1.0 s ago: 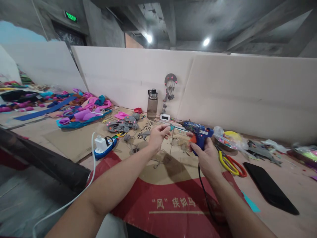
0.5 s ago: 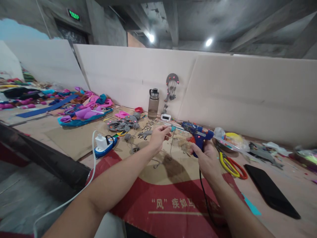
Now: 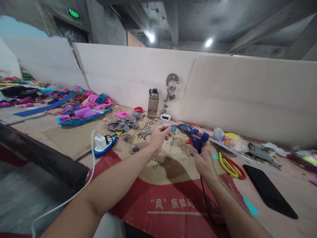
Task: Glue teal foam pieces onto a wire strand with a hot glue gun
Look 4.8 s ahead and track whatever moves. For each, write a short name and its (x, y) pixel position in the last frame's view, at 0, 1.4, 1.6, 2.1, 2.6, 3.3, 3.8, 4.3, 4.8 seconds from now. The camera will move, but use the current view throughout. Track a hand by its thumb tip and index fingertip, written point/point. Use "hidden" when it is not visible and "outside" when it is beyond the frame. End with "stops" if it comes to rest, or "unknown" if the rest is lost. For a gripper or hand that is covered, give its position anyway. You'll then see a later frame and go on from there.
blue hot glue gun: (195, 136) (192, 137) (193, 137) (193, 143) (190, 145) (182, 148) stops
teal foam piece on a wire strand: (173, 129) (173, 130) (172, 129) (171, 125) (178, 133) (180, 135) stops
left hand: (173, 128)/(171, 129) (173, 129)/(172, 129) (172, 128)/(171, 128) (171, 126)/(168, 126) (176, 134)/(175, 133) (180, 135)/(177, 132) (180, 135)/(179, 134) stops
right hand: (190, 144)/(191, 140) (189, 144)/(190, 140) (188, 144)/(190, 140) (191, 149)/(196, 151) (178, 139)/(186, 135) (184, 135)/(183, 138) (184, 135)/(183, 140) (182, 136)/(182, 138) (185, 135)/(184, 137)

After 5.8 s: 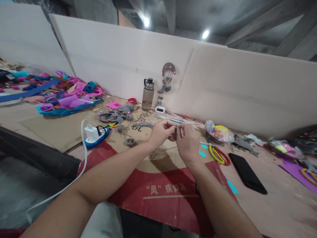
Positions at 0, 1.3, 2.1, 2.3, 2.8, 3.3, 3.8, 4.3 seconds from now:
blue hot glue gun: (177, 138) (177, 138) (177, 138) (177, 138) (177, 138) (177, 138) (187, 144) (191, 130)
teal foam piece on a wire strand: (176, 129) (176, 129) (180, 131) (179, 132) (172, 124) (149, 108) (149, 107) (161, 112)
left hand: (177, 127)/(176, 127) (176, 128)/(173, 127) (177, 127)/(178, 128) (179, 130)/(178, 130) (172, 124)/(170, 124) (148, 108)/(147, 109) (148, 106)/(148, 107) (159, 111)/(158, 112)
right hand: (179, 127)/(177, 129) (179, 128)/(180, 124) (181, 128)/(182, 131) (180, 129)/(179, 131) (175, 131)/(176, 128) (180, 132)/(178, 133) (187, 142)/(186, 146) (186, 138)/(190, 139)

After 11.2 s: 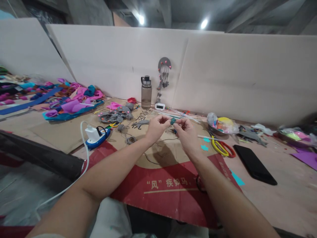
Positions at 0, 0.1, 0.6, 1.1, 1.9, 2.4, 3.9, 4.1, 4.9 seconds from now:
teal foam piece on a wire strand: (173, 121) (174, 122) (175, 123) (175, 124) stops
left hand: (171, 121)/(170, 121) (173, 121)/(170, 122) (175, 122)/(172, 123) (174, 125)/(172, 124) (174, 126)/(173, 125) (176, 126)/(175, 124) (162, 120)/(160, 123) (165, 123)/(166, 126) (163, 122)/(159, 125)
right hand: (175, 124)/(178, 123) (176, 124)/(178, 124) (179, 124)/(178, 126) (179, 124)/(179, 126) (179, 125)/(180, 123) (179, 126)/(180, 129) (181, 125)/(182, 131) (180, 126)/(181, 131) (181, 126)/(180, 129)

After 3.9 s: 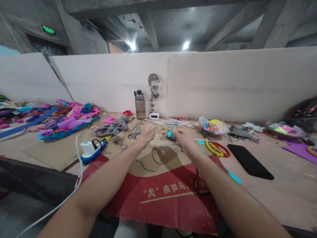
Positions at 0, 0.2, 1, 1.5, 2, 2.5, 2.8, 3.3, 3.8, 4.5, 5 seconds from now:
left hand: (156, 128)/(153, 131) (159, 130)/(159, 133) (157, 129)/(153, 133) (162, 133)/(163, 134) (161, 129)/(162, 132) (167, 129)/(168, 133) (169, 136)/(169, 134) (169, 134)/(169, 133) (170, 135)/(169, 134) (169, 134)/(169, 134) (169, 132)/(168, 132)
right hand: (173, 130)/(175, 136) (172, 131)/(174, 136) (173, 131)/(173, 134) (171, 132)/(172, 136) (172, 131)/(174, 135) (169, 130)/(173, 136) (170, 132)/(172, 136) (170, 133)/(171, 136) (170, 132)/(171, 135) (170, 133)/(171, 136) (169, 133)/(169, 134)

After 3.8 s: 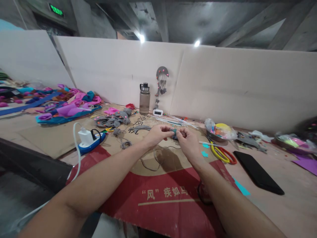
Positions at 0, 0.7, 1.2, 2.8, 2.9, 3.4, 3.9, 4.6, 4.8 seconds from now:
blue hot glue gun: hidden hidden hidden hidden (188, 123) (183, 120) (181, 121) stops
teal foam piece on a wire strand: (175, 133) (173, 134) (173, 133) (162, 119) stops
left hand: (176, 134)/(175, 132) (174, 132)/(174, 132) (175, 131)/(173, 131) (161, 119)/(162, 119) (162, 120)/(162, 120) stops

